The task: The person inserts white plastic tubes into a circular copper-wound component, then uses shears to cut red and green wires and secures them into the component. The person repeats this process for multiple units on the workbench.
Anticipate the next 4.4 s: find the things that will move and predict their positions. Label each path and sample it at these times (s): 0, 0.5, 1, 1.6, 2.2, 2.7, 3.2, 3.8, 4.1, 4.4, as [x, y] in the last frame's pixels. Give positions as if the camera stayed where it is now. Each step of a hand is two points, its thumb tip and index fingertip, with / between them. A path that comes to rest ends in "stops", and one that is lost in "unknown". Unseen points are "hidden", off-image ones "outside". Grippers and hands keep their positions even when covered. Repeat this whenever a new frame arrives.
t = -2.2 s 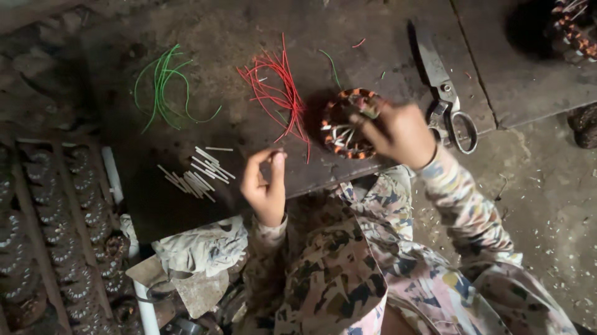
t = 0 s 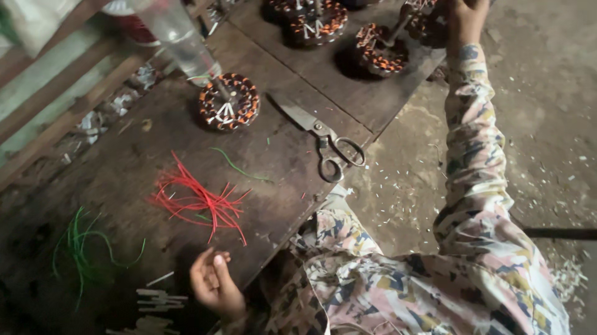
copper-wound stator with metal shaft: hidden [374, 149] [284, 214] [260, 213] [257, 213] [250, 210] stops
short white plastic tube: hidden hidden hidden hidden hidden hidden outside [169, 317] [232, 299] [252, 257]
left hand: [218, 258]/[209, 249] [262, 234]/[247, 220] [257, 241]/[256, 225] [266, 255]/[253, 247] [169, 330]/[158, 330] outside outside [178, 320]/[168, 315] [212, 327]/[202, 321] [138, 287]/[125, 283]

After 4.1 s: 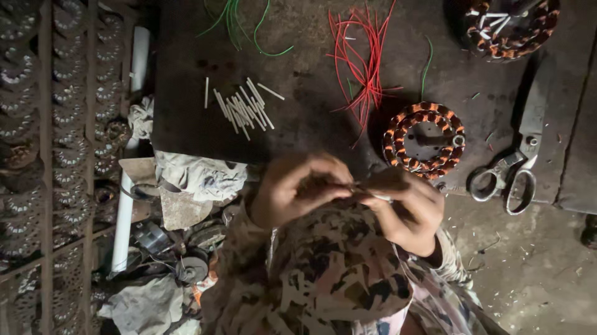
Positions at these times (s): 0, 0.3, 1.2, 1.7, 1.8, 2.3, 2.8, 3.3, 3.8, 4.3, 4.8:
short white plastic tube: [377, 196] [450, 202] [455, 223] [458, 236] [461, 237] [433, 237] [404, 238] outside outside outside outside
green wire: hidden hidden hidden [423, 158] [422, 159] [450, 163] [487, 195] [532, 232] [550, 257] [522, 258] [502, 247]
left hand: [344, 194]/[340, 179] [272, 58]/[271, 40] [320, 88]/[323, 76] [407, 226]/[415, 225] [408, 228]/[409, 222] [404, 226]/[433, 211] [431, 223]/[446, 225] outside outside outside outside
right hand: [365, 197]/[375, 187] [448, 208]/[456, 190] outside [472, 246]/[500, 233] [487, 253]/[509, 241] [435, 239]/[460, 233] [438, 225]/[435, 215] [476, 306]/[488, 293] outside outside [486, 328]/outside

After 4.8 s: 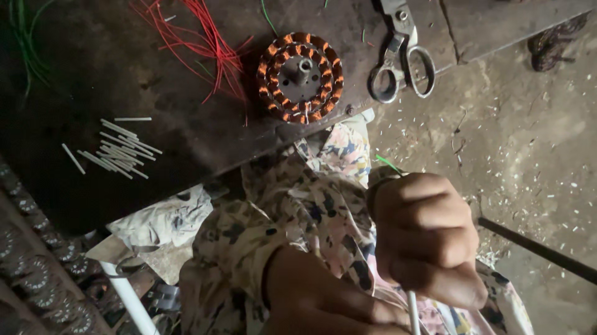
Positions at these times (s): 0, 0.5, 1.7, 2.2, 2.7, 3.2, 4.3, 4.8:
short white plastic tube: [413, 312] hidden [339, 167] hidden hidden hidden hidden hidden
green wire: [389, 165] [375, 154] [348, 164] [345, 166] [343, 168] [341, 170] [343, 169] [339, 140]
left hand: [357, 317]/[378, 309] [365, 234]/[367, 226] [326, 171]/[333, 158] [335, 181]/[339, 170] [333, 180]/[336, 168] [332, 170]/[332, 159] [316, 157]/[314, 142] [302, 138]/[301, 129]
right hand: [399, 265]/[421, 266] [363, 191]/[362, 175] [353, 169]/[351, 162] [344, 176]/[341, 181] [348, 177]/[345, 179] [347, 169]/[340, 181] [348, 172]/[351, 163] [340, 148]/[342, 141]

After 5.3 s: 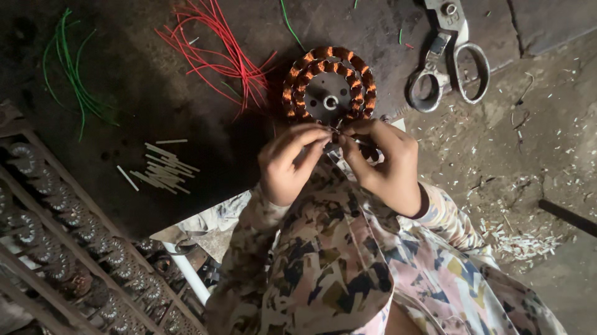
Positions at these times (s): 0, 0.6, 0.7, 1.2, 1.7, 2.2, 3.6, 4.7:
green wire: [343, 135] [340, 135] [340, 135] [339, 134] [338, 127] [335, 140] [331, 142] hidden
left hand: [322, 138]/[321, 130] [327, 138]/[331, 132] [328, 137]/[330, 130] [329, 133]/[332, 127] [332, 131]/[325, 127] [327, 133]/[328, 127] [330, 150]/[325, 141] [328, 153]/[330, 138]
right hand: [347, 140]/[351, 133] [346, 148]/[348, 136] [345, 145]/[349, 134] [348, 140]/[348, 133] [347, 142]/[345, 128] [344, 142]/[344, 134] [339, 140]/[337, 129] [340, 144]/[337, 134]

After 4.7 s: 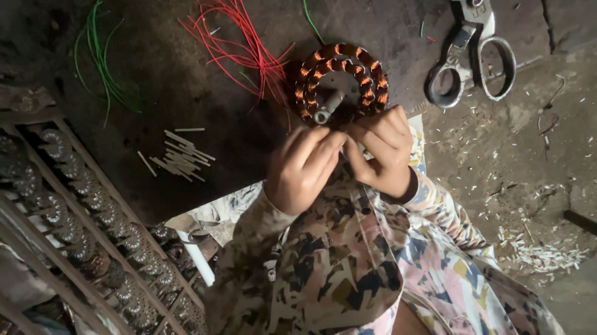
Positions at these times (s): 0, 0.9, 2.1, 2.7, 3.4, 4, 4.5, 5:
left hand: [336, 145]/[339, 131] [343, 139]/[343, 126] [342, 153]/[340, 142] [344, 150]/[341, 140] [339, 152]/[336, 144] [339, 139]/[339, 127] [346, 158]/[343, 147] [345, 154]/[342, 144]
right hand: [350, 137]/[347, 127] [351, 142]/[351, 134] [353, 144]/[350, 134] [354, 146]/[353, 134] [348, 144]/[348, 134] [353, 146]/[351, 136] [354, 147]/[353, 136] [356, 152]/[355, 138]

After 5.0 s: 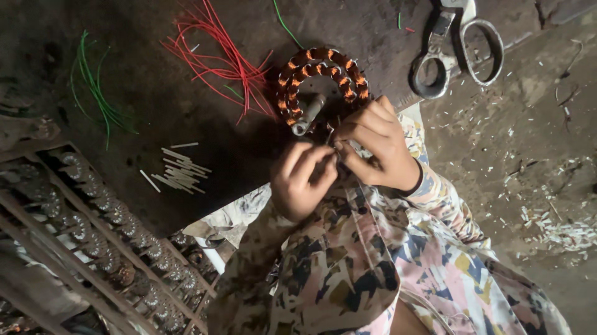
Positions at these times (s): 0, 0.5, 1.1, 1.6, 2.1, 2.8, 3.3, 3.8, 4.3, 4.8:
left hand: [334, 155]/[329, 146] [331, 146]/[327, 138] [327, 141]/[325, 133] [323, 137]/[322, 129] [324, 137]/[322, 127] [330, 143]/[332, 134] [330, 156]/[327, 146] [332, 147]/[328, 139] [332, 142]/[328, 135] [330, 139]/[326, 132]

